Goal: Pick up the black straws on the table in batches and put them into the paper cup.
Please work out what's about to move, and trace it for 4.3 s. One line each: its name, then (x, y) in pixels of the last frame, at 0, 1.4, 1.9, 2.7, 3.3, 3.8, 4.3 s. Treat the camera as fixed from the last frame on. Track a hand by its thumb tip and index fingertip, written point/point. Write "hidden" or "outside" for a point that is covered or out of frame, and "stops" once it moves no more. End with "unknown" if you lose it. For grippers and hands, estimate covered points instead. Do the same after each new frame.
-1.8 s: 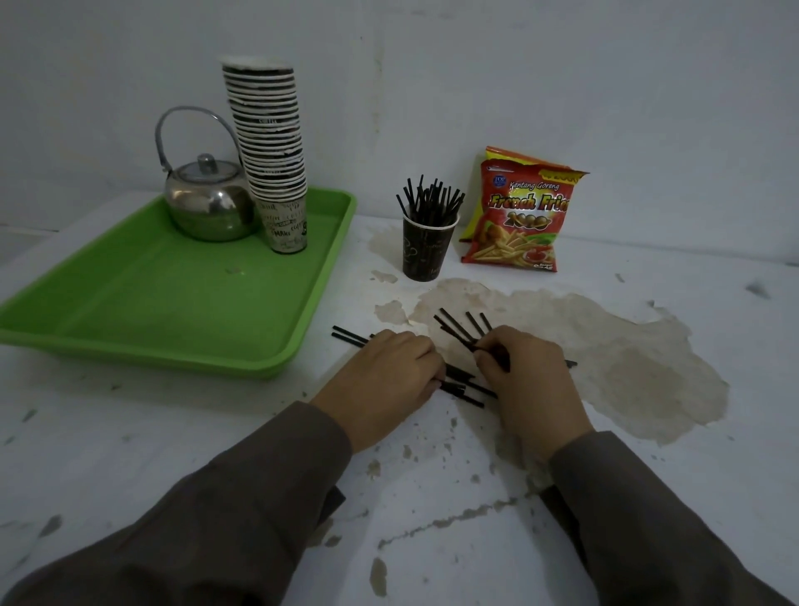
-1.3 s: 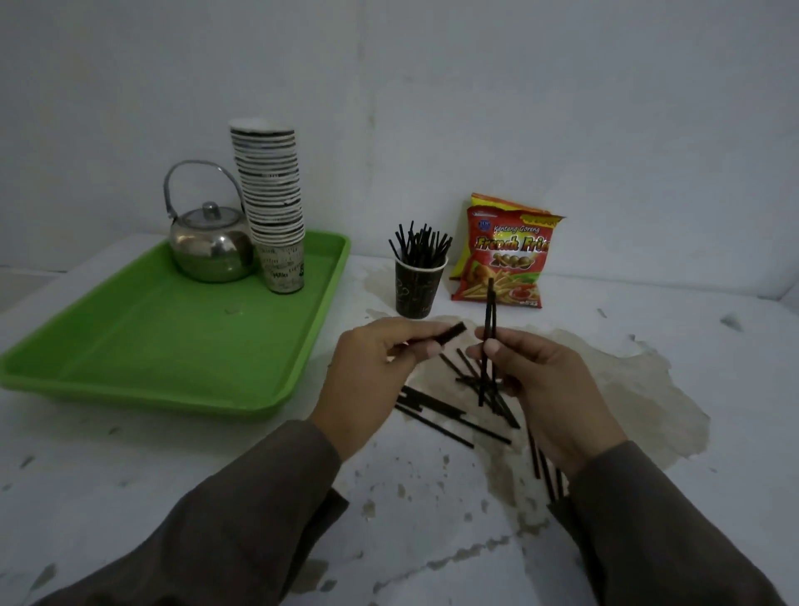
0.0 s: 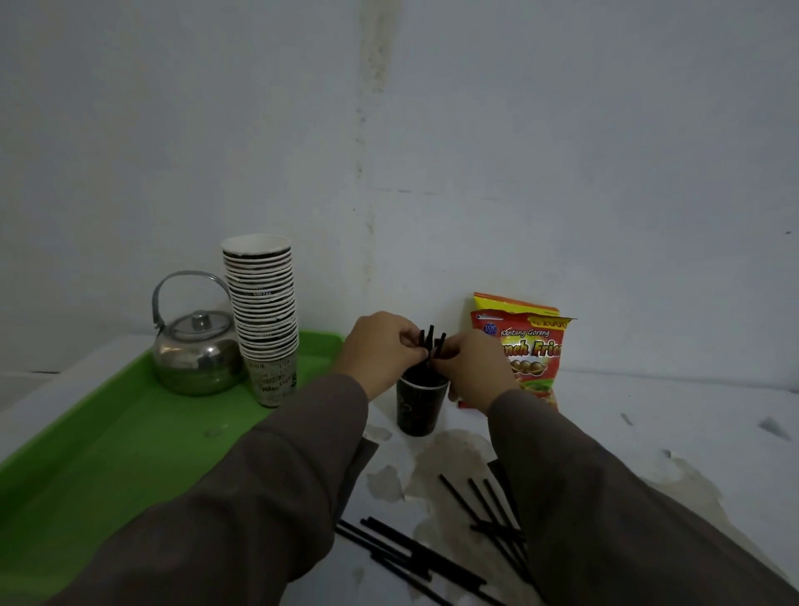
bunch of black straws: (382, 557) (382, 557) (382, 557) (382, 557) outside (460, 565) (456, 564)
bunch of black straws: hidden outside outside outside (578, 605) outside outside
left hand: (423, 351)/(424, 349) (509, 598)/(529, 589) (514, 585)/(532, 575) (492, 583)/(515, 603) outside/(495, 605) (476, 549)/(488, 546) (472, 556)/(492, 547)
right hand: (433, 358)/(430, 359) outside outside (588, 593)/(572, 564) (572, 588)/(578, 599) (595, 603)/outside outside

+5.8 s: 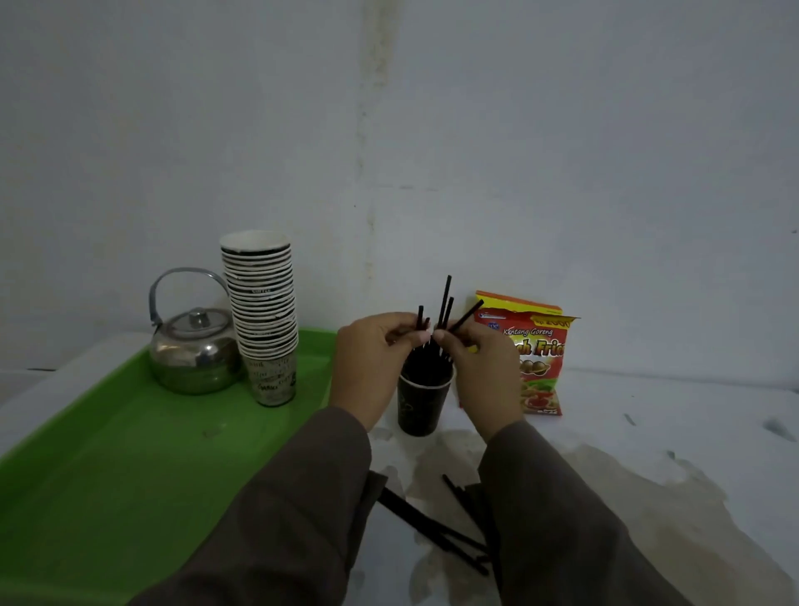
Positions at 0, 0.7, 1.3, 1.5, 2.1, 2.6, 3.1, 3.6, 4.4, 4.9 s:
bunch of black straws: (418, 519) (418, 519) (418, 519) (418, 519) (417, 528) (436, 536) (440, 520) (446, 535) (401, 504) (398, 544)
bunch of black straws: hidden hidden outside outside (532, 584) (539, 544) (542, 542) (544, 535) (470, 554) (416, 563)
left hand: (427, 331)/(428, 317) (418, 341)/(427, 333) (432, 373)/(450, 364) (442, 520)/(459, 512) (457, 543)/(459, 540) (460, 516)/(465, 515) (454, 515)/(469, 501) (447, 519)/(468, 520) (403, 511)/(413, 485) (406, 540)/(423, 523)
right hand: (441, 329)/(435, 325) (426, 350)/(429, 334) (469, 344)/(458, 330) (498, 549)/(473, 536) (524, 582)/(516, 596) (529, 542)/(517, 534) (545, 537)/(527, 535) (535, 532)/(526, 505) (470, 551)/(463, 538) (421, 547)/(409, 528)

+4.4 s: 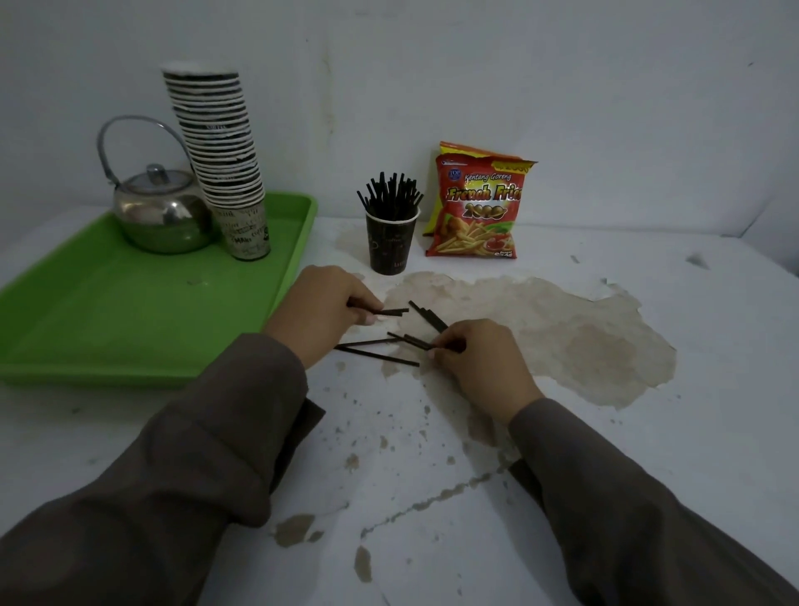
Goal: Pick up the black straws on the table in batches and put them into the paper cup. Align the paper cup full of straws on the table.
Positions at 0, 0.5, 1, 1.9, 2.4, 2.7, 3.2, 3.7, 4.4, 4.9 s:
bunch of black straws: (372, 310) (372, 341) (366, 269) (367, 100) (383, 147) (387, 182) (378, 185) hidden hidden hidden
bunch of black straws: (431, 346) (387, 354) (435, 304) (455, 106) (416, 156) (403, 185) (403, 181) hidden hidden hidden
bunch of black straws: (436, 321) (436, 321) (436, 321) (436, 321) (436, 321) (436, 321) (436, 321) (436, 321) (458, 340) (456, 336)
single black straw: hidden hidden hidden hidden hidden hidden hidden hidden (435, 322) (441, 351)
left hand: (374, 318)/(382, 300) (378, 341)/(392, 329) (380, 274)/(387, 254) (379, 90)/(382, 76) (395, 146)/(398, 131) (395, 186)/(394, 175) (395, 181)/(391, 168) (395, 184)/(409, 171) (436, 333)/(457, 326) (425, 339)/(438, 345)
right hand: (430, 344)/(426, 339) (390, 341)/(381, 334) (444, 303)/(430, 308) (439, 115)/(433, 111) (404, 177)/(406, 180) (405, 202)/(406, 206) (399, 183)/(395, 143) (429, 172)/(417, 161) (464, 333)/(457, 331) (449, 330)/(462, 336)

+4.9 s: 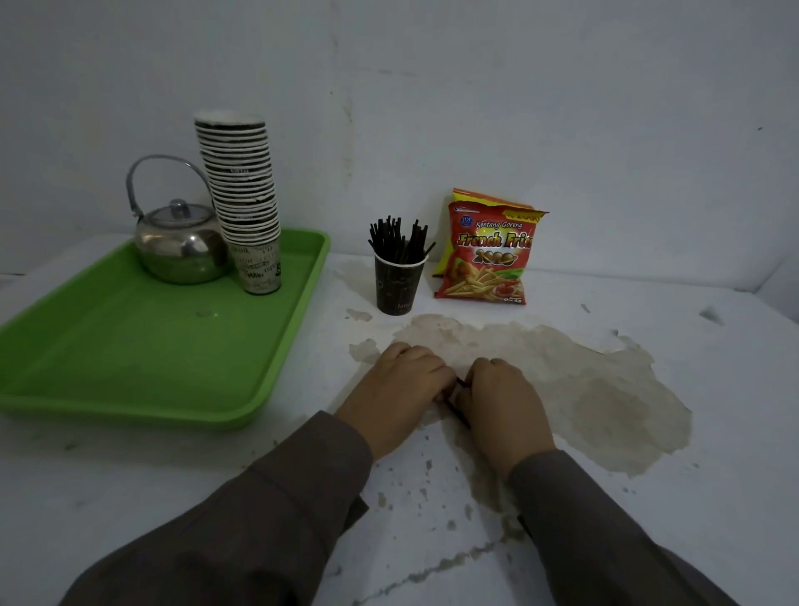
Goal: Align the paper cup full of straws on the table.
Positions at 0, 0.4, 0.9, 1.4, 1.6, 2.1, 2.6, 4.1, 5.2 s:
dark paper cup: (398, 286) (398, 286) (398, 286) (398, 286) (398, 286) (398, 286) (395, 287) (382, 263) (389, 257)
bunch of black straws: (462, 385) (473, 358) (487, 346) (454, 229) (449, 185) (415, 235) hidden hidden hidden
single black straw: (446, 400) (445, 405) (447, 383) (374, 251) (378, 185) (390, 226) hidden hidden hidden
left hand: (430, 386)/(443, 394) (422, 391)/(440, 397) (424, 378)/(443, 377) (378, 240)/(370, 186) (382, 190)/(373, 108) (385, 234)/(397, 206) (378, 242)/(392, 212) (377, 255)/(376, 199) (380, 253)/(362, 188)
right hand: (455, 378)/(468, 385) (472, 361)/(467, 361) (480, 348)/(477, 341) (448, 241)/(481, 180) (441, 197)/(445, 180) (412, 253)/(413, 243) (412, 241)/(406, 210) (379, 260)/(407, 200) (383, 263)/(422, 187)

